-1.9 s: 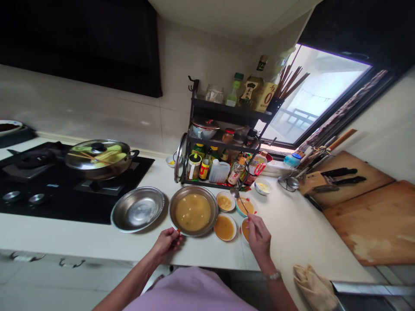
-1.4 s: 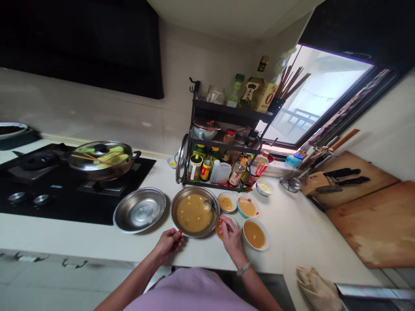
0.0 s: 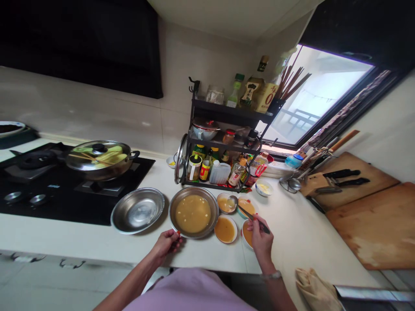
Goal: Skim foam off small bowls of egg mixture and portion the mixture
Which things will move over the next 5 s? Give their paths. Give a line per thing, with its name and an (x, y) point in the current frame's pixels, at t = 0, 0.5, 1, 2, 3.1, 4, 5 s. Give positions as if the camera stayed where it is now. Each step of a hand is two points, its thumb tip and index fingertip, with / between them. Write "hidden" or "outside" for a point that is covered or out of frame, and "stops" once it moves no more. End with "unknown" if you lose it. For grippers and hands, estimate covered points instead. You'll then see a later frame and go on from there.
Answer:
long-handled metal spoon: (243, 210) (227, 211) (212, 219) (237, 208) (213, 216) (223, 215) (243, 208)
right hand: (255, 218)/(253, 216) (236, 225)/(232, 218) (225, 221)/(222, 221) (253, 213)/(252, 213) (222, 223)/(219, 220) (243, 218)/(241, 217) (256, 215)/(254, 213)

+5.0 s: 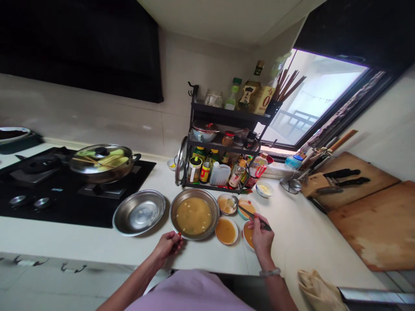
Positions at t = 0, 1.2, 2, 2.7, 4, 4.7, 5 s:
long-handled metal spoon: (243, 209) (211, 220) (243, 210) (219, 217) (240, 210) (240, 204) (220, 215)
right hand: (256, 215)/(254, 214) (226, 222)/(224, 222) (257, 217)/(256, 216) (228, 226)/(225, 221) (256, 214)/(256, 215) (248, 219)/(245, 213) (229, 224)/(226, 219)

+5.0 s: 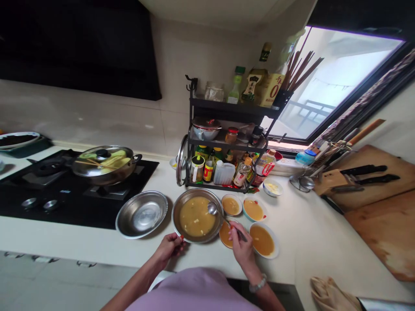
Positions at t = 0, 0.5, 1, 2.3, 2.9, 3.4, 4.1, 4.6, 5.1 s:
long-handled metal spoon: (223, 219) (216, 223) (238, 217) (213, 230) (237, 218) (249, 216) (191, 237) (170, 220) (177, 217)
left hand: (187, 235)/(182, 242) (187, 236)/(182, 242) (186, 237)/(182, 242) (183, 243)/(178, 249) (184, 243)/(179, 249) (175, 246)/(172, 252) (199, 242)/(197, 245) (165, 233)/(167, 235) (164, 224)/(165, 230)
right hand: (233, 229)/(230, 223) (231, 226)/(229, 224) (258, 224)/(257, 224) (225, 236)/(223, 232) (257, 225)/(256, 224) (257, 232)/(253, 225) (192, 258)/(189, 245) (208, 258)/(211, 251) (210, 258)/(212, 252)

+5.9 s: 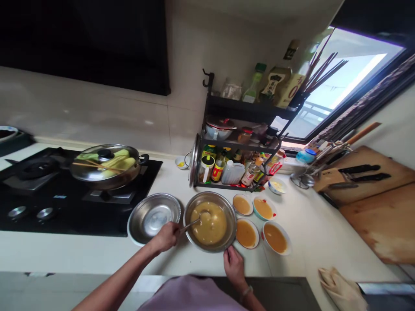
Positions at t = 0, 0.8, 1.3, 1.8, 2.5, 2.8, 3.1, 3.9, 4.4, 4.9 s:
long-handled metal spoon: (194, 223) (175, 218) (132, 231) (168, 222) (190, 235) (191, 237) (173, 236) (146, 231) (190, 226) (193, 231)
left hand: (179, 232)/(179, 239) (164, 229)/(163, 229) (119, 248)/(119, 253) (151, 254)/(157, 249) (185, 245)/(183, 249) (184, 253)/(180, 254) (163, 261)/(162, 256) (135, 264)/(137, 257) (184, 244)/(187, 244) (191, 239)/(185, 244)
right hand: (225, 249)/(223, 251) (226, 250)/(224, 253) (225, 250)/(224, 255) (225, 250)/(223, 255) (225, 242)/(225, 249) (225, 241)/(227, 248) stops

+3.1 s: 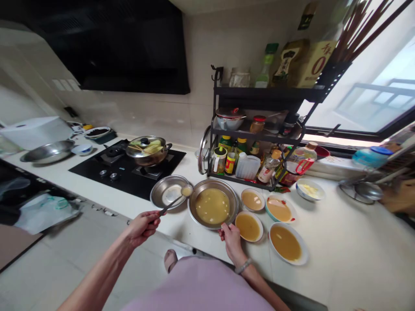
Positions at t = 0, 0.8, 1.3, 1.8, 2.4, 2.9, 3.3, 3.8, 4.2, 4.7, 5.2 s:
long-handled metal spoon: (173, 202) (159, 197) (192, 203) (191, 205) (168, 197) (165, 196) (191, 205) (185, 210) (167, 200) (166, 196) (182, 201)
left hand: (161, 215)/(163, 214) (147, 215)/(151, 213) (184, 214)/(187, 216) (187, 210)/(183, 213) (160, 208)/(158, 209) (154, 216)/(160, 211) (178, 219)/(182, 219) (180, 214)/(177, 217) (158, 211)/(158, 211) (156, 215)/(161, 210) unknown

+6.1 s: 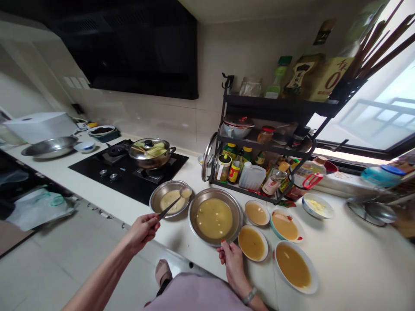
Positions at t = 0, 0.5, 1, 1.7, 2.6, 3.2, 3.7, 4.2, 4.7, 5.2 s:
long-handled metal spoon: (171, 206) (183, 203) (197, 215) (184, 209) (190, 207) (194, 217) (172, 207) (167, 201) (197, 215) (191, 219)
left hand: (164, 217)/(163, 218) (169, 224)/(174, 217) (188, 222)/(187, 226) (175, 218)/(172, 219) (174, 224)/(180, 220) (185, 224)/(184, 225) (162, 219)/(162, 220) (155, 224)/(161, 215) (186, 230)/(187, 235) (183, 226)/(181, 229)

